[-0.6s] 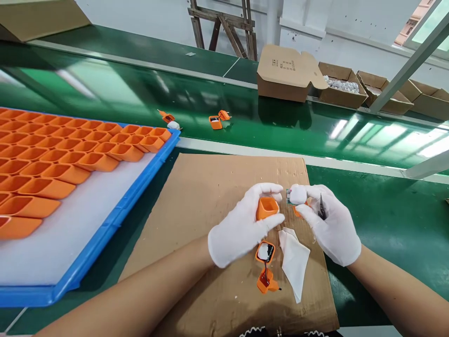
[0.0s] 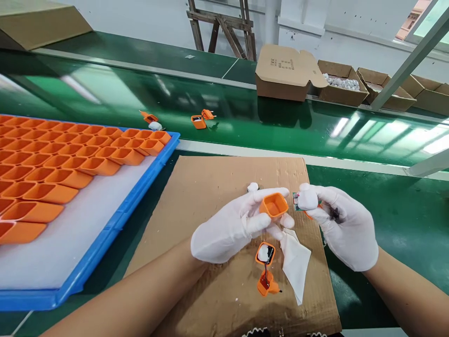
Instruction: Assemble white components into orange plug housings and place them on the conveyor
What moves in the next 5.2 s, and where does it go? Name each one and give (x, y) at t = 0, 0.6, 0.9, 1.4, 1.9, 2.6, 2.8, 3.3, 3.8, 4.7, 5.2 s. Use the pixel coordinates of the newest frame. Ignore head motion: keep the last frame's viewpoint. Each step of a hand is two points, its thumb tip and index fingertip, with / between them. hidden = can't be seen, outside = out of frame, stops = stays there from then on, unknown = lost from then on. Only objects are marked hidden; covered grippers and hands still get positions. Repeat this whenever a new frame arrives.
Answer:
orange plug housing: (274, 205) (274, 213) (271, 209) (268, 212) (272, 216) (273, 212) (273, 214) (275, 213) (272, 217) (272, 211) (274, 220)
white circuit module with orange plug cap: (307, 199) (305, 203) (304, 204) (300, 207) (296, 212) (292, 212) (290, 213) (294, 207) (292, 215) (299, 214) (292, 218)
metal tweezers: (333, 213) (331, 222) (330, 220) (327, 223) (319, 229) (310, 234) (304, 236) (308, 231) (315, 237) (320, 232) (304, 243)
left hand: (281, 214)/(289, 201) (281, 229)/(282, 200) (277, 218)/(278, 200) (279, 222)/(262, 207) (277, 225)/(263, 225) (273, 218)/(281, 199) (275, 219)/(282, 201) (275, 217)/(287, 195) (279, 225)/(288, 198) (279, 218)/(282, 197) (276, 222)/(289, 205)
right hand: (309, 207)/(299, 195) (317, 209)/(302, 187) (317, 210)/(302, 189) (315, 216)/(297, 194) (308, 216)/(293, 199) (302, 218)/(292, 197) (307, 220)/(291, 198) (306, 217)/(296, 196) (307, 220)/(291, 202) (313, 215)/(297, 198) (316, 214)/(294, 202)

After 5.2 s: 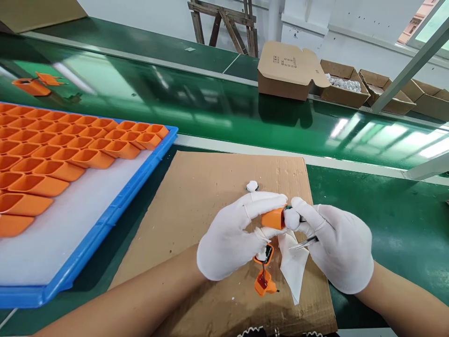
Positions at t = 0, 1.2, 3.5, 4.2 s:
orange plug housing: (274, 219) (275, 224) (278, 239) (284, 237)
white circuit module with orange plug cap: (292, 218) (289, 222) (289, 245) hidden
right hand: (316, 215)/(294, 202) (312, 223)/(296, 214) (282, 247)/(268, 232) (279, 243)/(277, 242)

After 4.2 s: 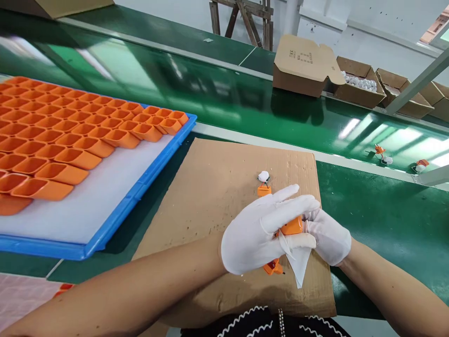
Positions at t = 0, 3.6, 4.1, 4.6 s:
orange plug housing: (291, 226) (208, 105) stops
orange plug housing: hidden hidden (240, 176) (295, 239)
white circuit module with orange plug cap: (420, 166) (350, 153) (334, 212) (324, 233)
metal tweezers: hidden (364, 152) (355, 200) (331, 244)
right hand: (289, 228)/(286, 228) (348, 151)/(351, 143) (325, 212)/(317, 190) (307, 231)/(312, 204)

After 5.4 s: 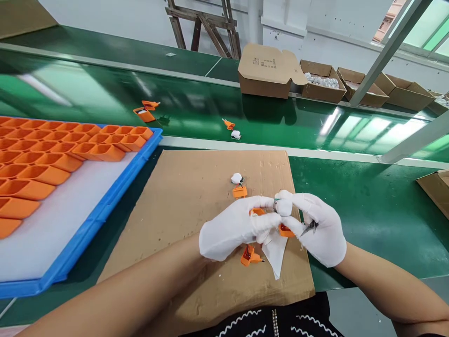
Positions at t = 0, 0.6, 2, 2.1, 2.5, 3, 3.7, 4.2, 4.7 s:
orange plug housing: (257, 213) (255, 216) (260, 204) (262, 205) (263, 212) (264, 216) (269, 218) (268, 214) (270, 219)
white circuit module with orange plug cap: (283, 208) (282, 207) (287, 211) (286, 211) (279, 214) (280, 217) (283, 219) (279, 214) (278, 218)
metal tweezers: (309, 227) (308, 221) (310, 230) (309, 231) (301, 236) (297, 241) (295, 246) (298, 243) (294, 256)
left hand: (291, 220)/(278, 220) (283, 229)/(273, 225) (261, 211)/(271, 192) (264, 213)/(275, 193) (269, 218)/(281, 200) (267, 216)/(283, 206) (278, 219)/(289, 213) (279, 224)/(281, 198) (280, 226)/(285, 203)
right hand: (285, 217)/(277, 195) (283, 217)/(278, 213) (291, 215)/(284, 190) (290, 214)/(284, 190) (286, 216)/(279, 200) (288, 215)/(279, 203) (290, 216)/(283, 211) (288, 219)/(280, 199) (291, 222)/(279, 212)

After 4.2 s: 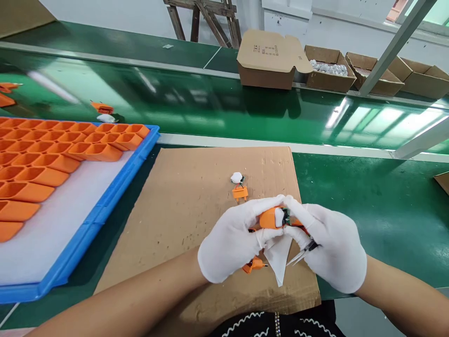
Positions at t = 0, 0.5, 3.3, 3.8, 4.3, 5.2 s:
white circuit module with orange plug cap: (283, 218) (281, 222) hidden hidden (266, 216) (275, 215)
metal tweezers: (304, 252) (299, 267) hidden hidden hidden (310, 199)
right hand: (292, 224)/(283, 202) (296, 228)/(282, 216) unknown

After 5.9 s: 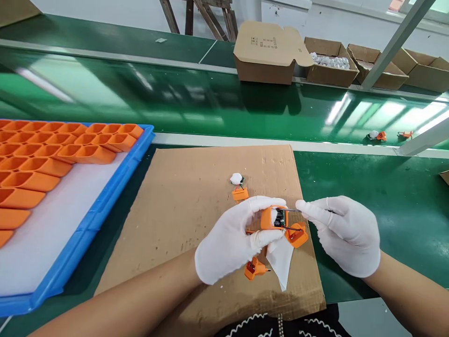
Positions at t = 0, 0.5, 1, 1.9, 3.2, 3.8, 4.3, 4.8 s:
orange plug housing: (274, 219) (275, 220) (278, 227) (279, 229) (280, 227) (244, 186) (244, 183) (187, 178)
white circuit module with orange plug cap: (279, 219) (279, 219) (282, 227) (284, 229) (284, 227) (248, 166) (230, 160) (199, 182)
metal tweezers: (295, 211) (295, 210) (309, 218) (305, 218) (301, 218) (320, 199) (303, 201) (297, 203)
left hand: (278, 228)/(281, 208) (277, 229)/(282, 208) (280, 237)/(286, 212) (282, 240)/(289, 215) (284, 239)/(290, 217) (239, 167)/(251, 180) (244, 171)/(252, 178) (193, 175)/(198, 170)
right hand: (322, 208)/(295, 204) (325, 211)/(298, 204) (332, 213)/(295, 210) (329, 219)/(294, 212) (315, 219)/(291, 211) (307, 199)/(304, 189) (296, 203)/(292, 201) (293, 204)/(290, 205)

